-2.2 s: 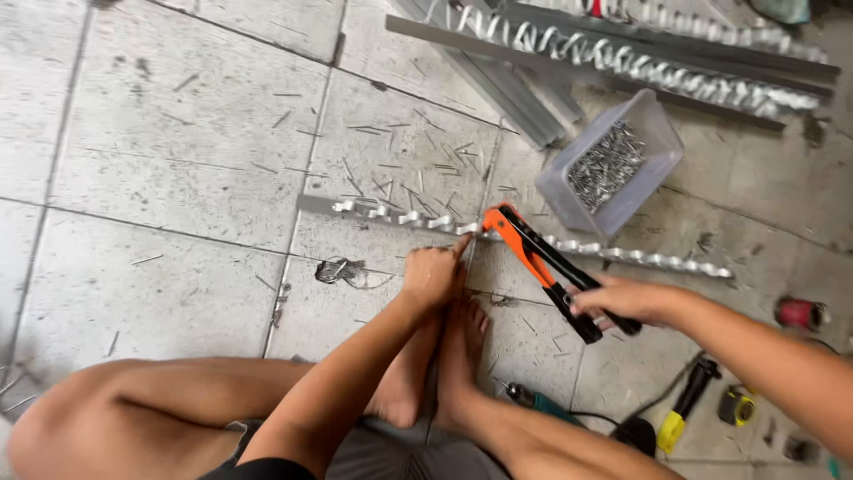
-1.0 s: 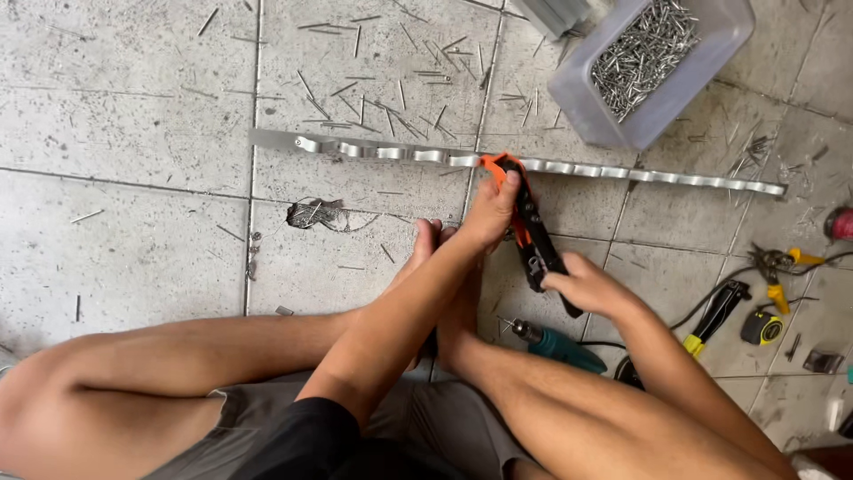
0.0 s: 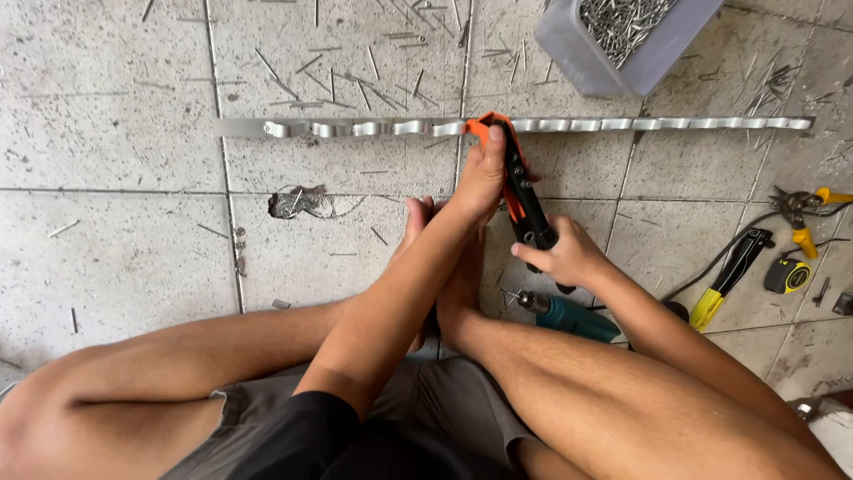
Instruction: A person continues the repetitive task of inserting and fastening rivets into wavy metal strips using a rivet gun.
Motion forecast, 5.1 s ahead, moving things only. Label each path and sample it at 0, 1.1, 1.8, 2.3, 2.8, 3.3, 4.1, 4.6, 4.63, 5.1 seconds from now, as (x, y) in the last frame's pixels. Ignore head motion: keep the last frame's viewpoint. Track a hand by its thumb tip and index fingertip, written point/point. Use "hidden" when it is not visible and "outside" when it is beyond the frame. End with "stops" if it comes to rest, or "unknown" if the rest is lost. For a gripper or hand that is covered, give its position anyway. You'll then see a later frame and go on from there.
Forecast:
orange and black rivet gun: (520, 193) (516, 188) (559, 208) (464, 213) (521, 235) (550, 270) (542, 267) (519, 184) (521, 176) (506, 190)
small silver rivet: hidden hidden hidden hidden outside (497, 230) (492, 226) (422, 109) (425, 95) (423, 132)
left hand: (498, 126)/(516, 154) (499, 128)/(519, 159) (553, 204)/(526, 166) (455, 197)/(406, 157) (559, 256)/(519, 211) (545, 307)/(515, 268) (535, 309)/(513, 265) (536, 210)/(496, 177) (530, 211)/(481, 171) (422, 137)/(416, 118)
right hand: (512, 250)/(537, 250) (509, 243)/(533, 245) (635, 255)/(639, 259) (584, 19)/outside outside (493, 215)/(491, 209) (496, 233)/(499, 234) (522, 265)/(508, 237) (514, 249)/(510, 232) (505, 201)/(512, 231)

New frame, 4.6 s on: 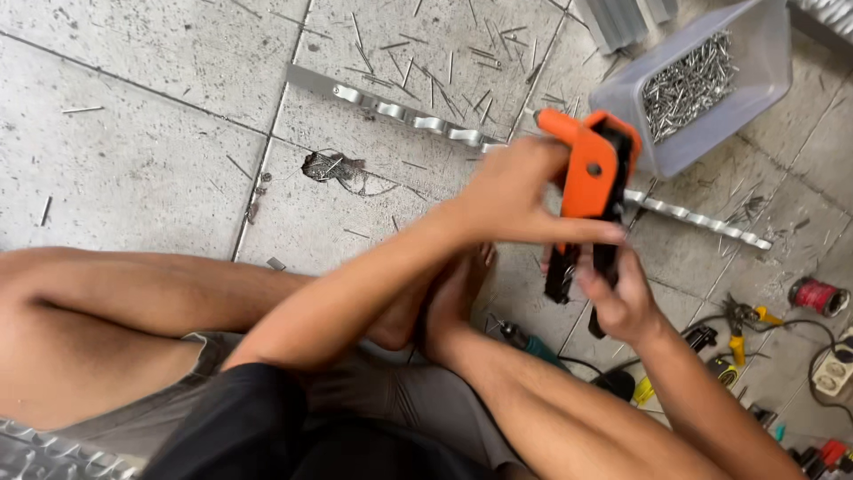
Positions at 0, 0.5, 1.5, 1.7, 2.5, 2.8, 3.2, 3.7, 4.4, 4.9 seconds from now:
orange and black rivet gun: (589, 207) (548, 221) (536, 211) (538, 211) (549, 240) (532, 220) (545, 234) (533, 230) (532, 225) (543, 214)
flat metal bar with wavy strip: (520, 155) (550, 170) (546, 167) (548, 166) (558, 170) stops
small silver rivet: (529, 112) (490, 147) hidden hidden hidden hidden hidden hidden hidden hidden
left hand: (603, 235)/(558, 192) (471, 154)/(472, 135) (467, 147)/(468, 137) (471, 147)/(474, 130) (508, 142)/(529, 179) (517, 141)/(542, 184) (511, 144)/(535, 185) (517, 148)/(538, 188) (515, 145)/(531, 184) (530, 148)/(535, 169)
right hand: (558, 271)/(550, 257) (547, 229)/(539, 260) (543, 216)/(542, 243) (538, 216)/(537, 245) (564, 285)/(568, 277) (529, 262)/(533, 253) (557, 293)/(558, 275) (524, 279)/(536, 266) (521, 272)/(537, 272) (544, 259)/(559, 271)

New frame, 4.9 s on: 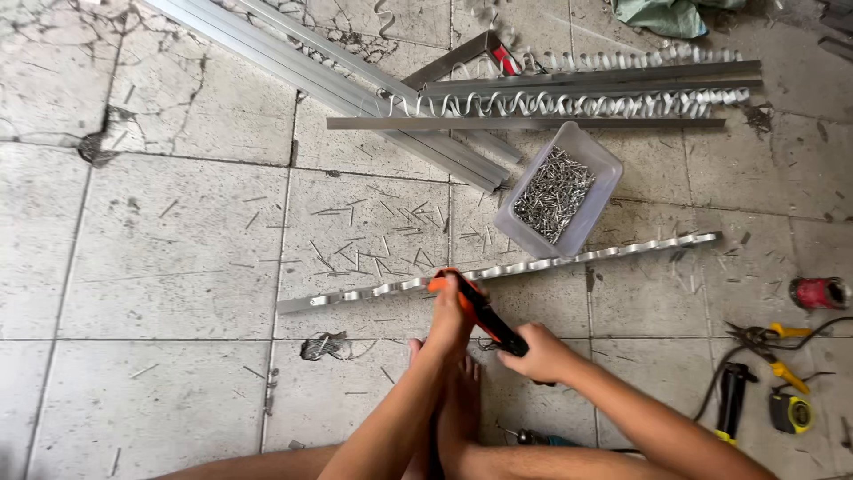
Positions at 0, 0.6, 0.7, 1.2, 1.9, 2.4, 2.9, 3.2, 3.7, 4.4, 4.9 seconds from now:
orange and black rivet gun: (485, 317) (421, 365) (410, 385) (446, 363) (521, 371) (474, 341) (474, 306) (463, 312) (489, 308) (473, 318) (474, 321)
flat metal bar with wavy strip: (507, 269) (507, 269) (507, 269) (507, 269) (507, 269) (507, 269) (507, 269) (499, 266) (518, 280) (528, 289) (528, 289)
small silver rivet: hidden hidden hidden (560, 177) (473, 321) hidden hidden hidden hidden hidden hidden
left hand: (453, 274)/(470, 286) (418, 338)/(398, 312) (409, 352)/(394, 332) (460, 349)/(431, 323) (528, 409)/(502, 372) (501, 354)/(475, 326) (398, 306)/(385, 306) (380, 292)/(377, 281) (390, 298)/(392, 288) (451, 279)/(470, 296) (446, 281)/(470, 300)
right hand: (501, 352)/(517, 358) (541, 221)/(541, 224) (549, 213)/(549, 208) (551, 176)/(550, 172) (464, 307)/(462, 311) (472, 338)/(461, 311) (488, 355)/(484, 330) (482, 347)/(481, 339) (510, 318)/(539, 340) (482, 359)/(502, 362) (483, 372)/(507, 370)

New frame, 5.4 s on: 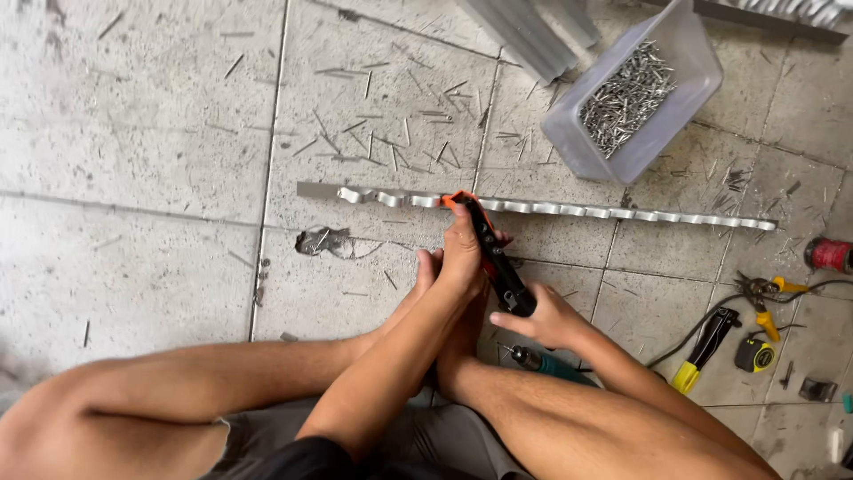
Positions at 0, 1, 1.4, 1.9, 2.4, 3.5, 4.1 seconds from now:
orange and black rivet gun: (494, 259) (486, 248) (511, 266) (502, 250) (522, 234) (547, 300) (519, 320)
small silver rivet: hidden hidden hidden hidden hidden (534, 240) (486, 271)
left hand: (460, 201)/(486, 223) (460, 196)/(454, 231) (468, 198)/(463, 229) (465, 207)/(505, 221) (500, 231)/(473, 175) (538, 331)/(515, 297) (522, 344)/(496, 301)
right hand: (494, 310)/(507, 305) (500, 299)/(517, 308) (534, 321)/(536, 307) (511, 291)/(522, 293) (598, 281)/(614, 298) (538, 227)/(524, 222) (501, 278)/(493, 268)

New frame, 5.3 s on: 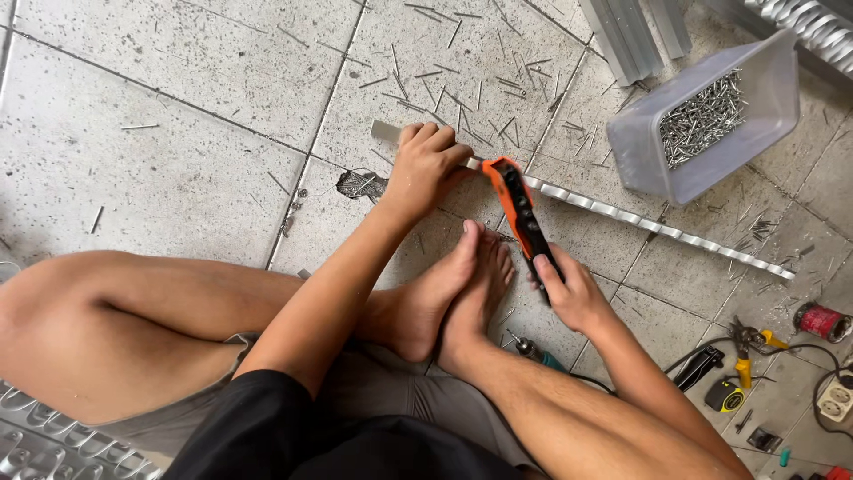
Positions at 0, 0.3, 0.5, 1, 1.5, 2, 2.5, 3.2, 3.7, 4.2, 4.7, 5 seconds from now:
orange and black rivet gun: (522, 224) (529, 219) (528, 212) (535, 236) (523, 227) (525, 230) (543, 277) (533, 226) (538, 239) (538, 229) (536, 215) (480, 214)
flat metal bar with wavy strip: (576, 199) (575, 199) (576, 199) (576, 199) (576, 199) (576, 199) (600, 230) (604, 193) (605, 192) (615, 194) stops
left hand: (470, 175)/(466, 159) (469, 185)/(472, 147) (516, 198)/(484, 174) (510, 169)/(516, 200) (512, 168)/(523, 201) (510, 173)/(524, 202) (531, 205)/(532, 235) (543, 180)/(532, 189) (536, 163)/(529, 186) (541, 193)/(551, 190) (538, 214)/(517, 138) (487, 196)/(461, 145)
right hand: (537, 256)/(528, 275) (527, 263)/(547, 277) (527, 253)/(547, 268) (555, 288)/(556, 276) (517, 275)/(529, 272) (514, 285)/(531, 279) (555, 344)/(552, 332) (521, 275)/(536, 285) (537, 300)/(536, 270) (520, 271)/(537, 279) (655, 257)/(633, 266) (688, 116)/(692, 100)

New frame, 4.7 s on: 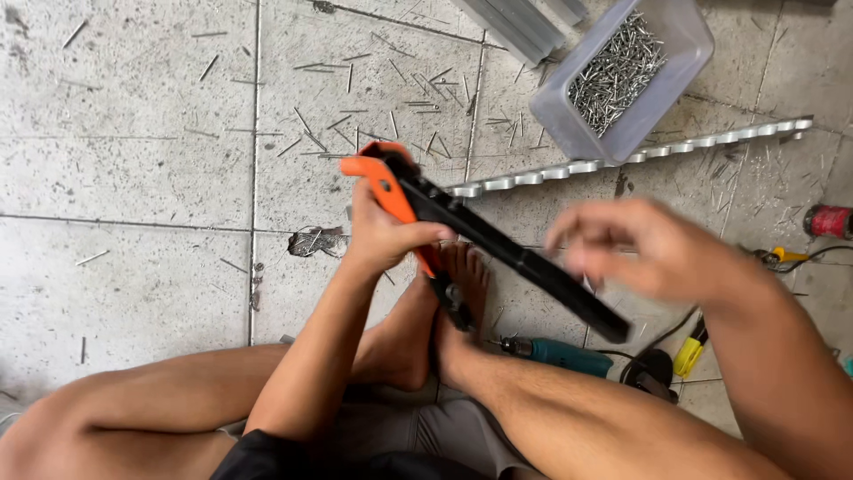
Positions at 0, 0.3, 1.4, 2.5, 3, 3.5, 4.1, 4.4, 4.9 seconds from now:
orange and black rivet gun: (453, 237) (405, 251) (506, 299) (502, 298) (481, 270) (482, 247) (478, 244) (487, 242) (491, 244)
flat metal bar with wavy strip: (573, 168) (573, 168) (573, 168) (573, 168) (573, 168) (546, 177) (531, 185) (543, 178) (543, 178)
small silver rivet: hidden (605, 70) (444, 249) (454, 269) (426, 229) (409, 206) hidden hidden hidden
left hand: (451, 238)/(415, 170) (401, 234)/(369, 190) (505, 337)/(482, 305) (508, 336)/(483, 302) (487, 268)/(469, 256) (403, 210)/(399, 202) (398, 231)/(391, 207) (472, 225)/(445, 218) (454, 175)/(474, 200)
right hand: (568, 248)/(555, 260) (598, 81)/(598, 64) (444, 260)/(423, 230) (475, 308)/(439, 261) (480, 352)/(481, 304) (485, 304)/(496, 310) (507, 291)/(517, 284) (505, 293)/(520, 293) (504, 299)/(514, 306)

